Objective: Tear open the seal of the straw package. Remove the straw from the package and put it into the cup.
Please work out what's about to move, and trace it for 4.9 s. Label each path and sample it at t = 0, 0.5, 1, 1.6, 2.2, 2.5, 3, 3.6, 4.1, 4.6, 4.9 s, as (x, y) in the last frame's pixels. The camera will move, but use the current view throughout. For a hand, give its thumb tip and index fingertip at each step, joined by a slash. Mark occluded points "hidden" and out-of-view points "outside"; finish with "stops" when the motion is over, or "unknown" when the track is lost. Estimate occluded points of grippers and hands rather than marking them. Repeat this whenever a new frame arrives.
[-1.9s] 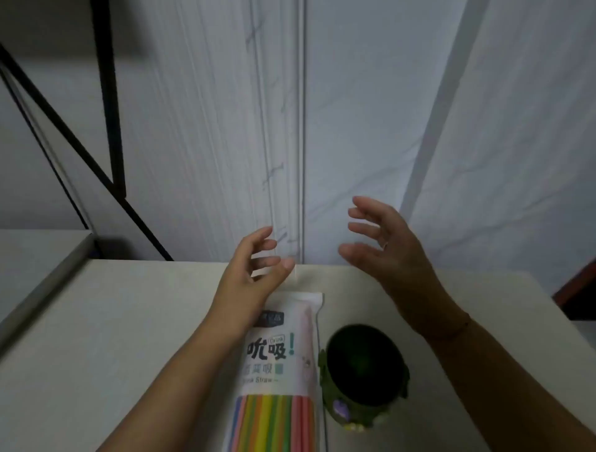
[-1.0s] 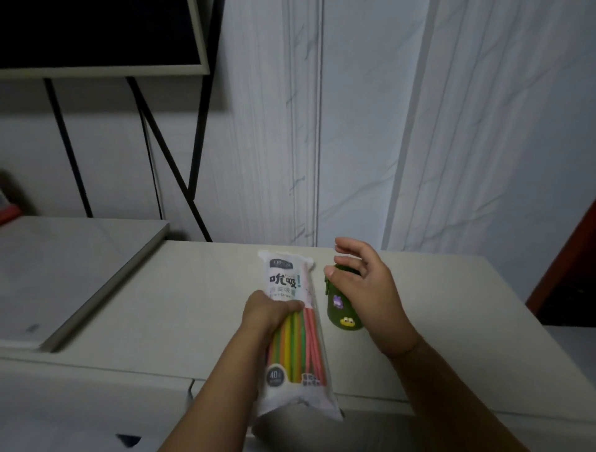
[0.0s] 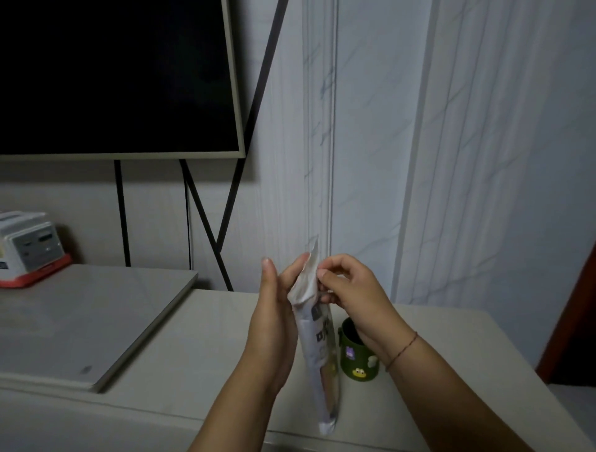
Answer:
plastic straw package: (318, 345) (321, 349) (326, 345) (328, 346) (326, 346) (312, 334) (308, 298) (280, 299) (260, 294) (258, 299) (256, 302)
left hand: (273, 261)/(315, 258) (316, 266)/(324, 268) (321, 267)/(322, 286) (301, 271)/(304, 284) (305, 256)/(317, 269) (313, 235)/(320, 256) (333, 314)/(372, 347) (288, 299)/(289, 296) (306, 295)/(306, 282) (301, 307)/(294, 289) (315, 311)/(302, 295)
right hand: (317, 268)/(314, 271) (315, 262)/(320, 276) (325, 271)/(328, 277) (337, 273)/(342, 276) (333, 299)/(336, 247) (315, 314)/(310, 284) (327, 276)/(336, 264) (359, 294)/(367, 287) (338, 311)/(317, 300) (348, 307)/(330, 303) (346, 311)/(327, 308)

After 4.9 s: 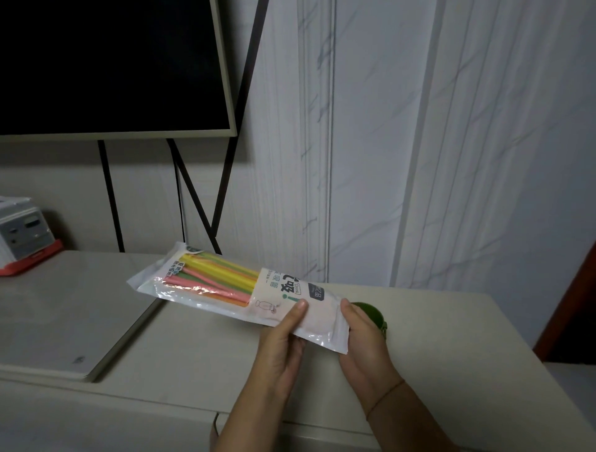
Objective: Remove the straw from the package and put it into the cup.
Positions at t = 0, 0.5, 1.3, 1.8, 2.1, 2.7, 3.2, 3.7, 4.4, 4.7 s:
plastic straw package: (250, 293) (255, 295) (252, 276) (239, 304) (232, 312) (242, 313) (234, 317) (238, 319) (217, 327) (226, 326)
bunch of yellow, green and orange straws: hidden hidden hidden (341, 302) (343, 302) (348, 307) (346, 305) (365, 307) (434, 290) (441, 294)
left hand: (311, 302)/(298, 284) (316, 310)/(302, 290) (317, 304)/(296, 277) (294, 306)/(282, 289) (283, 308)/(275, 292) (296, 313)/(285, 295) (287, 314)/(280, 296) (292, 317)/(285, 299) (265, 316)/(261, 303) (278, 317)/(273, 303)
right hand: (344, 301)/(325, 297) (347, 287)/(334, 293) (340, 294)/(317, 290) (343, 308)/(341, 303) (367, 302)/(363, 300) (347, 301)/(340, 301) (352, 297)/(343, 293) (346, 294)/(339, 294) (419, 279)/(417, 280) (420, 286)/(417, 287)

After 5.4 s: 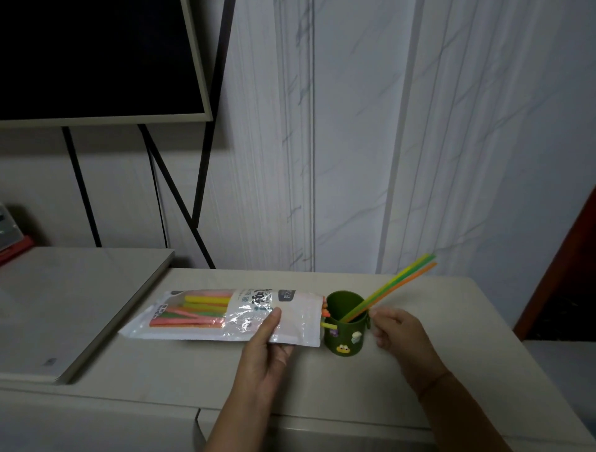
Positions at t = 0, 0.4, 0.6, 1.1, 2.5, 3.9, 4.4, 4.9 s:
plastic straw package: (229, 316) (239, 305) (242, 310) (236, 319) (218, 326) (222, 324) (230, 324) (230, 323)
bunch of orange, red and yellow straws: hidden hidden (350, 320) (359, 319) (371, 311) (393, 288) (373, 276) (380, 277)
bunch of thick yellow, green and red straws: hidden hidden hidden (346, 309) (315, 303) (318, 305) (327, 309) (334, 317)
left hand: (284, 312)/(279, 296) (298, 313)/(285, 295) (301, 314)/(291, 297) (294, 314)/(284, 296) (272, 312)/(261, 300) (275, 314)/(263, 302) (285, 316)/(274, 304) (288, 320)/(277, 304)
right hand: (369, 311)/(366, 314) (343, 318)/(337, 316) (352, 320)/(348, 316) (371, 305)/(366, 305) (382, 297)/(378, 298) (369, 296)/(370, 293) (364, 285)/(365, 292) (359, 303)/(356, 311)

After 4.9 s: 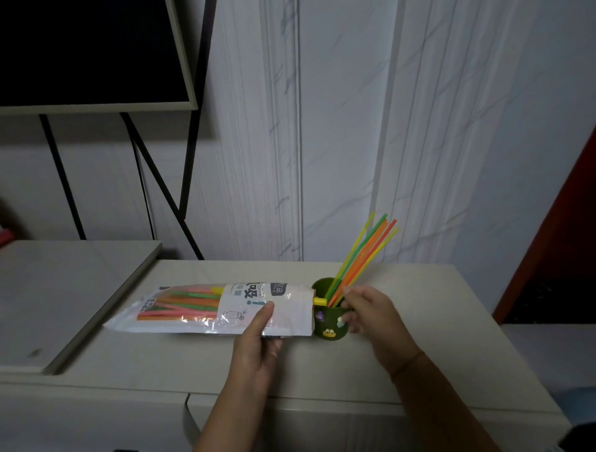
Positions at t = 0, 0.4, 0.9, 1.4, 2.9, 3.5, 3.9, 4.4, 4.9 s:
plastic straw package: (218, 309) (220, 290) (216, 315) (223, 315) (200, 315) (199, 321) (208, 318) (199, 316) (220, 314)
bunch of thick yellow, green and red straws: (319, 302) (319, 301) (317, 300) (323, 294) (319, 288) (327, 283) (328, 287) (335, 289) (340, 289)
left hand: (275, 305)/(264, 291) (284, 304)/(271, 285) (268, 303)/(263, 290) (272, 302)/(267, 290) (253, 299)/(242, 287) (250, 301)/(241, 290) (260, 302)/(249, 291) (253, 303)/(239, 293) (274, 303)/(260, 292)
right hand: (344, 288)/(341, 295) (322, 297)/(312, 297) (323, 294)/(323, 287) (329, 286)/(325, 286) (333, 289)/(332, 290) (344, 279)/(342, 274) (330, 284)/(322, 280) (343, 282)/(338, 286) (330, 282)/(325, 282)

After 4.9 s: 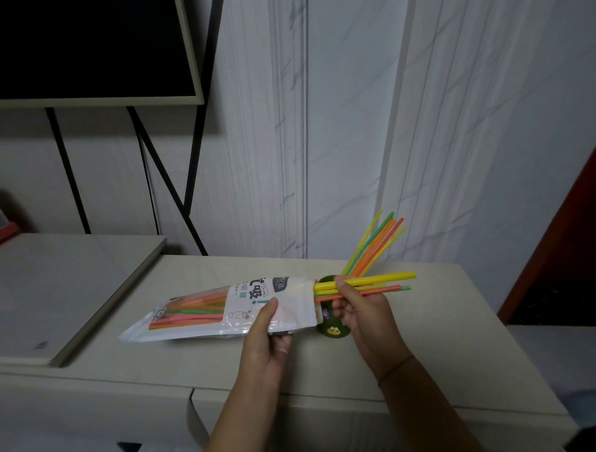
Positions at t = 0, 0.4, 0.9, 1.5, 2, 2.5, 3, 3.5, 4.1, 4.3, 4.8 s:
plastic straw package: (225, 309) (216, 308) (220, 311) (203, 314) (211, 315) (217, 313) (223, 310) (226, 299) (229, 283) (227, 284) (216, 294)
bunch of thick yellow, green and red straws: (346, 287) (349, 288) (357, 289) (389, 275) (392, 273) (370, 274) stops
left hand: (280, 300)/(265, 288) (270, 297)/(256, 288) (273, 303)/(259, 295) (254, 300)/(240, 293) (263, 303)/(250, 296) (268, 302)/(255, 296) (274, 301)/(261, 294) (283, 303)/(269, 288) (295, 307)/(280, 283) (294, 310)/(280, 285) (282, 308)/(270, 286)
right hand: (336, 279)/(332, 280) (344, 279)/(341, 281) (338, 283)/(333, 283) (376, 269)/(372, 273) (372, 272)/(369, 278) (365, 269)/(362, 277) (353, 285)/(354, 289) (341, 297)/(326, 311) (333, 294)/(316, 297) (330, 296)/(315, 298) (326, 302)/(320, 302)

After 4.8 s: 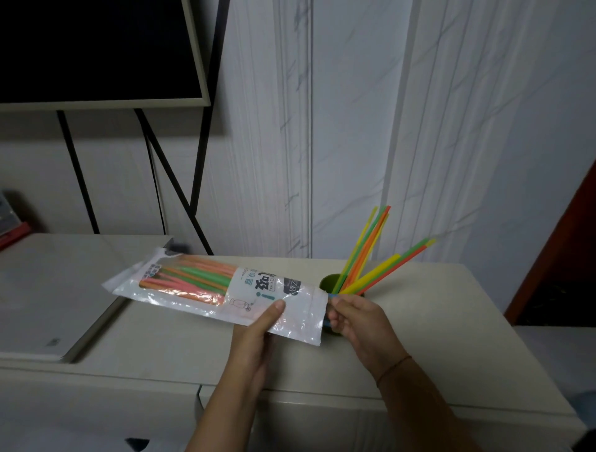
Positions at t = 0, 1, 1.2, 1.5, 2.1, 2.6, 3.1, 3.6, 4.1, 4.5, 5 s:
plastic straw package: (223, 293) (212, 312) (208, 314) (228, 313) (209, 313) (210, 312) (203, 313) (213, 314) (218, 315) (218, 313) (232, 292)
bunch of green, orange and pink straws: hidden (325, 297) (328, 295) (343, 296) (362, 291) (386, 286) (425, 277) (392, 266) stops
left hand: (288, 306)/(276, 285) (260, 301)/(251, 292) (258, 301)/(246, 292) (276, 305)/(263, 295) (259, 303)/(245, 294) (259, 303)/(246, 296) (252, 301)/(238, 295) (261, 304)/(248, 296) (267, 305)/(253, 298) (267, 306)/(255, 297) (293, 305)/(280, 288)
right hand: (332, 300)/(325, 301) (347, 293)/(346, 294) (356, 289)/(353, 291) (332, 291)/(327, 286) (359, 284)/(353, 285) (360, 279)/(356, 282) (396, 269)/(394, 271) (359, 278)/(358, 281) (373, 270)/(369, 277) (363, 284)/(363, 296) (347, 292)/(322, 297)

